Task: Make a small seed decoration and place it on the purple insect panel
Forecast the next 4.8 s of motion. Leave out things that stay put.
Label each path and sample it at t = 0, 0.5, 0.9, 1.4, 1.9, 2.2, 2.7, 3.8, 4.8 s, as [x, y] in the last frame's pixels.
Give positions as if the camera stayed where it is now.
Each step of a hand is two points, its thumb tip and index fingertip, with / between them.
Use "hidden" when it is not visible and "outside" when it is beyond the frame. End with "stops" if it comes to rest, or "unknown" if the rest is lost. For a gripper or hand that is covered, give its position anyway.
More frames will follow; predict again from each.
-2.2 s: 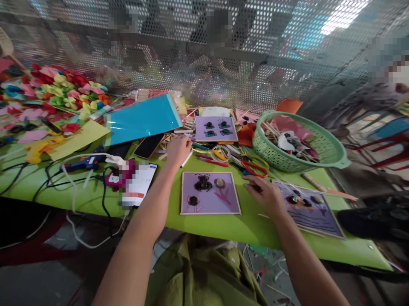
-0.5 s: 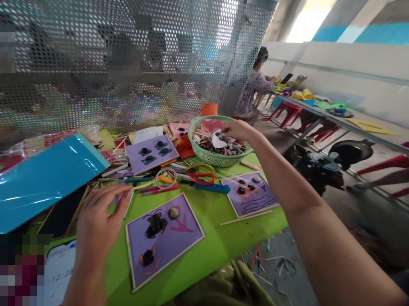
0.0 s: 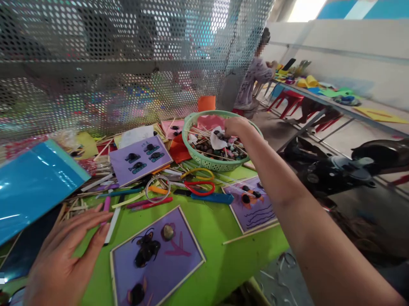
small dark gray seed: hidden hidden [201, 134] [129, 219] [127, 218] [130, 219] [131, 219] [135, 224] [135, 223]
right hand: [219, 132]/[219, 127] [227, 131]/[228, 129] [198, 137]/[200, 134] [133, 223]/[131, 225] [126, 231]/[130, 211] [130, 226]/[128, 220] [135, 225]/[126, 220] [142, 223]/[131, 224] [144, 221]/[129, 223]

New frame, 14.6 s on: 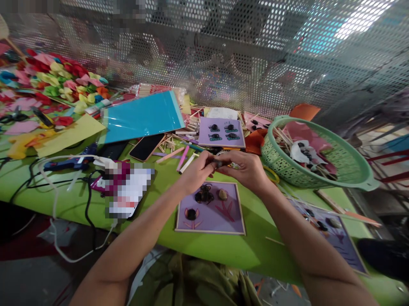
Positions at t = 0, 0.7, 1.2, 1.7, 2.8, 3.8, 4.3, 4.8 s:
left hand: [220, 163]/[214, 165] [218, 161]/[215, 165] [212, 167]/[213, 165] [218, 162]/[214, 166] [219, 161]/[214, 165] [214, 164]/[214, 165] stops

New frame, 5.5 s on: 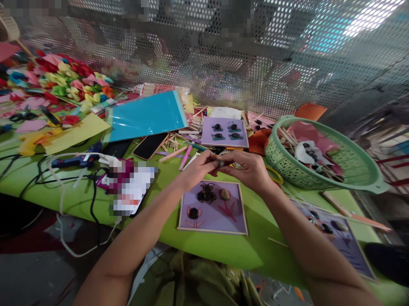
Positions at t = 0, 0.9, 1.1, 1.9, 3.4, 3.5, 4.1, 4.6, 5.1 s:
left hand: [222, 162]/[217, 165] [219, 162]/[217, 165] [218, 162]/[216, 164] [220, 161]/[217, 165] [221, 156]/[223, 161] stops
right hand: [221, 167]/[217, 163] [220, 168]/[217, 163] [220, 168]/[217, 163] [221, 167]/[218, 161] [223, 154]/[222, 174] [223, 155]/[223, 175] [222, 157]/[225, 176] stops

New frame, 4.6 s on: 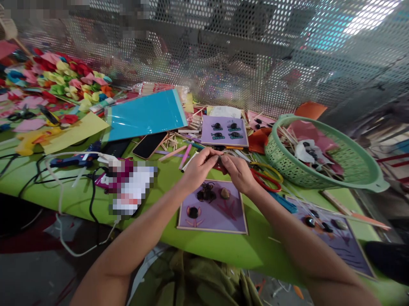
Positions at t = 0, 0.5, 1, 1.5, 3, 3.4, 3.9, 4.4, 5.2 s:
left hand: [220, 155]/[223, 157] [217, 157]/[222, 158] [220, 158]/[224, 159] [219, 157]/[224, 159] [219, 159]/[222, 160] [218, 158]/[224, 158] [216, 159]/[222, 159] [218, 156]/[219, 155] [210, 160]/[213, 162]

